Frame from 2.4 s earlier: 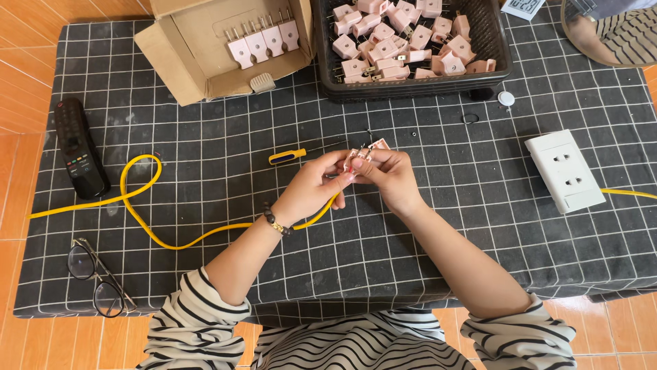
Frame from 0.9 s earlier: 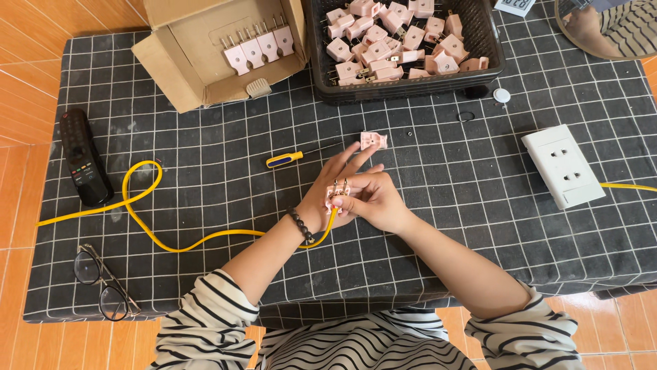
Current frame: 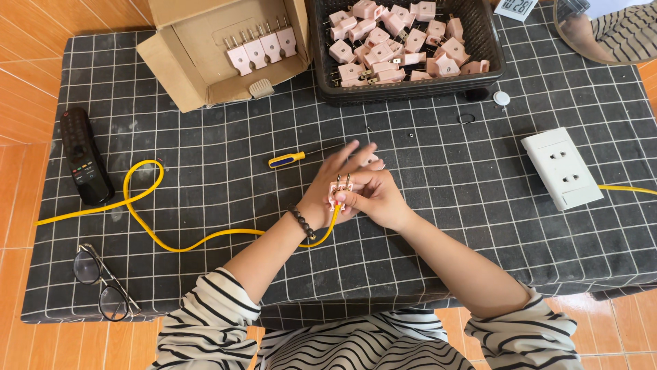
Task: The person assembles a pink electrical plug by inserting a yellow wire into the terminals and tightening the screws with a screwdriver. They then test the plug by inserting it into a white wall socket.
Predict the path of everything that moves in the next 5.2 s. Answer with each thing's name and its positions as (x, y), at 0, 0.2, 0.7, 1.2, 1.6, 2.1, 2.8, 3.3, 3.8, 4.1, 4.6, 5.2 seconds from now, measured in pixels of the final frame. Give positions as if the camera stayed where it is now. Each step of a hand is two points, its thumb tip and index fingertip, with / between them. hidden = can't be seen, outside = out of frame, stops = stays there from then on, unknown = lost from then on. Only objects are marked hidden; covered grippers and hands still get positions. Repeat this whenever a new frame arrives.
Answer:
pink plug body with prongs: (340, 192) (340, 192) (340, 189) (346, 176) (352, 170) (352, 168) (352, 167) (351, 173) (350, 172) (349, 170) (351, 168) (346, 184)
pink plug cover: (373, 160) (371, 163) (364, 165) (340, 163) (333, 147) (350, 167) (351, 165) (350, 172) (350, 170) (348, 168) (351, 167) (346, 184)
left hand: (364, 200)/(379, 166) (364, 201)/(378, 169) (367, 202)/(370, 170) (352, 188)/(349, 159) (332, 167)/(335, 144) (348, 183)/(355, 169) (345, 180)/(357, 167) (348, 187)/(358, 177) (345, 187)/(356, 184) (344, 185)/(355, 180) (345, 185)/(359, 160) (338, 180)/(348, 168)
right hand: (333, 196)/(328, 186) (330, 195)/(327, 186) (333, 192)/(328, 184) (336, 180)/(332, 177) (343, 166)/(338, 163) (345, 162)/(342, 158) (345, 171)/(344, 154) (343, 178)/(341, 158) (344, 181)/(338, 161) (346, 182)/(338, 159) (340, 181)/(339, 159) (332, 202)/(333, 185)

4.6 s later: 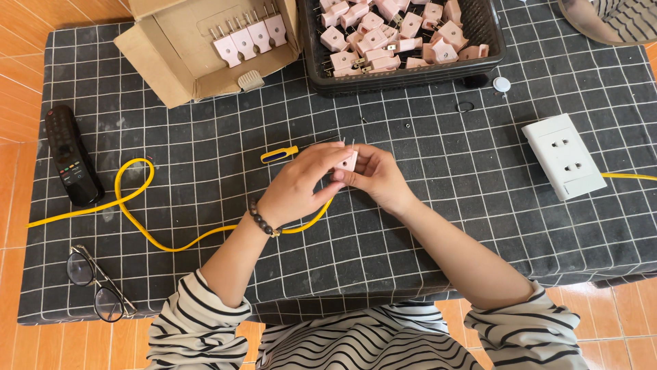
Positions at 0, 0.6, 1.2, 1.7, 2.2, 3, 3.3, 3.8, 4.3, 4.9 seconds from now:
pink plug body with prongs: (346, 163) (342, 180) (337, 175) (331, 180) (321, 172) (329, 176) stops
pink plug cover: (346, 162) (342, 180) (337, 175) (331, 180) (321, 172) (329, 176) stops
small metal screw: (363, 119) (363, 119) (363, 119) (363, 119) (363, 119) (360, 129) (341, 151) (329, 168) stops
left hand: (340, 181)/(354, 155) (333, 177)/(343, 163) (331, 165)/(327, 163) (343, 174)/(329, 199) (322, 154)/(314, 185) (335, 161)/(322, 189) (330, 151)/(329, 186) (327, 148)/(332, 186) stops
right hand: (335, 176)/(334, 153) (327, 198)/(328, 181) (326, 193)/(339, 133) (327, 202)/(325, 144) (372, 123)/(368, 109) (361, 132)/(361, 127) (342, 158)/(342, 151) (334, 170)/(331, 167) (330, 173)/(327, 169) (330, 175)/(328, 172)

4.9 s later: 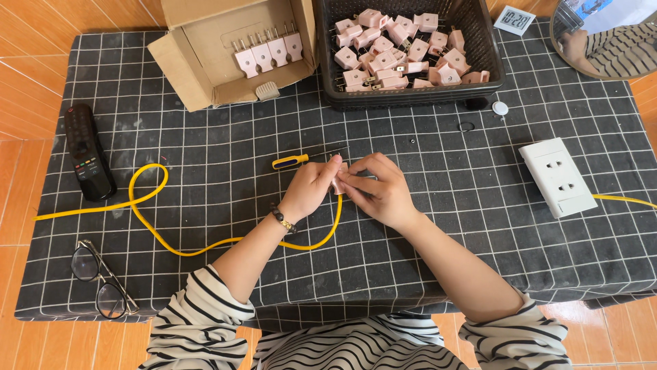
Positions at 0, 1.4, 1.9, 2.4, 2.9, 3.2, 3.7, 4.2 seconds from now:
small metal nut: (413, 141) (413, 141) (413, 139) (384, 145) hidden hidden hidden hidden
left hand: (339, 154)/(343, 191) (339, 158)/(336, 196) (342, 160)/(337, 198) (343, 162)/(336, 200) (339, 159)/(328, 198) (334, 156)/(327, 192) stops
right hand: (342, 182)/(340, 179) (394, 138)/(396, 130) (412, 141)/(412, 136) (385, 143)/(384, 142) (346, 176)/(337, 178) (349, 176)/(336, 177) (341, 190)/(332, 183) (338, 187)/(335, 182)

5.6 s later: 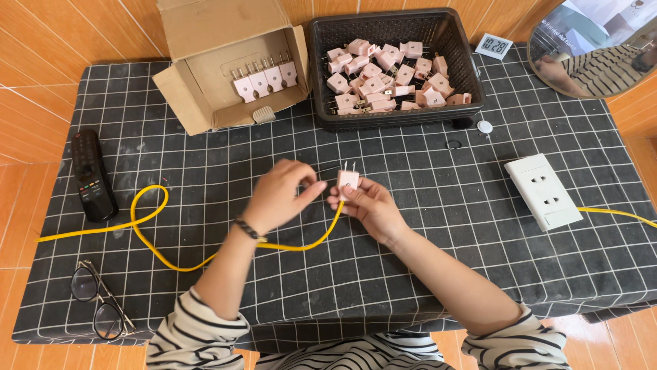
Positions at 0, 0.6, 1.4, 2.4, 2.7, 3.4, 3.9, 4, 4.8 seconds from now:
pink plug body with prongs: (347, 184) (370, 159) (374, 159) (370, 163) (371, 162) (367, 163) stops
pink plug cover: (347, 184) (370, 159) (374, 159) (367, 164) (368, 163) (364, 164) stops
yellow plug wire: (162, 259) (169, 242) stops
yellow-handled screwdriver: hidden (297, 165) (322, 184) stops
left hand: (320, 185)/(312, 185) (286, 172)/(295, 162) (321, 190)/(323, 178) (324, 190)/(322, 178) (324, 188)/(325, 176) (320, 185)/(323, 170) (321, 187)/(321, 168) (320, 186)/(328, 173) (323, 189)/(326, 173)
right hand: (341, 186)/(339, 186) (363, 168)/(365, 161) (366, 167)/(369, 162) (361, 172)/(373, 164) stops

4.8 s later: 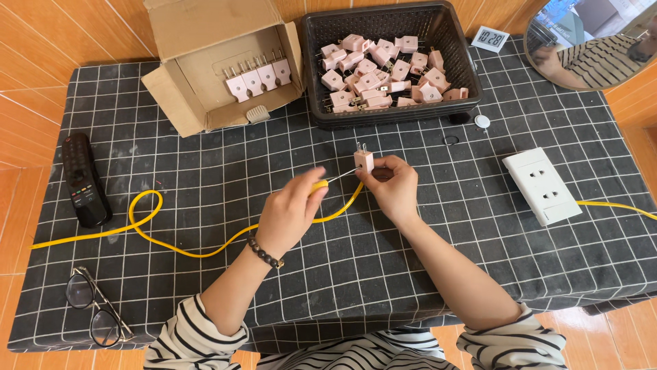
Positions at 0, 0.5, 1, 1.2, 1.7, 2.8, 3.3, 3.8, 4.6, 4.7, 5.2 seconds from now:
yellow-handled screwdriver: (322, 184) (321, 184) (322, 183) (323, 183) (326, 186) (332, 202) (331, 189) (335, 204) (303, 170) (281, 154) (274, 167)
left hand: (321, 188)/(324, 172) (318, 186)/(317, 161) (322, 188)/(322, 167) (319, 192)/(331, 186) (328, 193)/(333, 181) (340, 203)/(347, 187) (325, 201)/(340, 179) (331, 206)/(352, 190) (308, 182)/(311, 158) (287, 170)/(287, 150) (335, 203)/(341, 189)
right hand: (358, 173)/(369, 163) (357, 173)/(368, 163) (358, 173)/(369, 162) (358, 172)/(368, 162) (361, 171)/(372, 161) (368, 168)/(376, 157) (360, 173)/(368, 164) (357, 178)/(363, 166) (356, 175)/(361, 161) (361, 168)/(360, 156) (377, 161)/(361, 147)

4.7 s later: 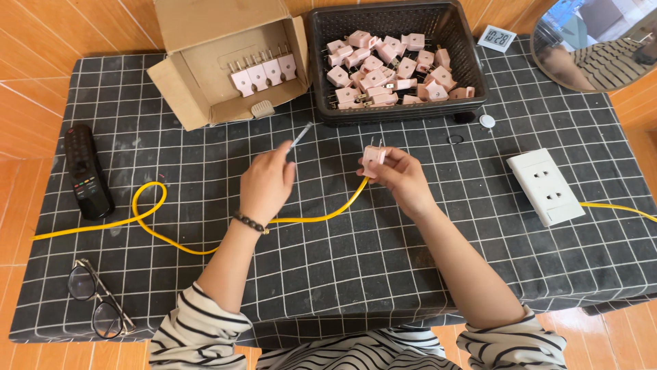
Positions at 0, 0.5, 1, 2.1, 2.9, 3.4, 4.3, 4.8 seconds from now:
pink plug body with prongs: (374, 159) (372, 167) (371, 186) (358, 201) (339, 187) (346, 179) (352, 180) (352, 180)
pink plug cover: (373, 159) (370, 167) (369, 186) (358, 201) (339, 187) (346, 179) (352, 180) (352, 180)
yellow plug wire: (170, 243) (172, 246) (172, 254) (158, 268) (149, 274) (155, 271) (160, 273) (160, 273)
white socket box with yellow cord: (545, 187) (545, 187) (545, 187) (545, 183) (359, 191) (366, 192) (373, 189) (375, 182)
left hand: (293, 166)/(293, 146) (340, 200)/(347, 186) (355, 209)/(352, 184) (364, 219)/(363, 196) (348, 196)/(339, 178) (360, 192)/(351, 176) (361, 211)/(355, 157) (364, 207)/(358, 156)
right hand: (367, 165)/(366, 153) (384, 158)/(367, 144) (378, 166)/(367, 170) (496, 176)/(563, 145) (338, 225)/(337, 156) (344, 221)/(345, 161) (234, 294)/(216, 283) unknown

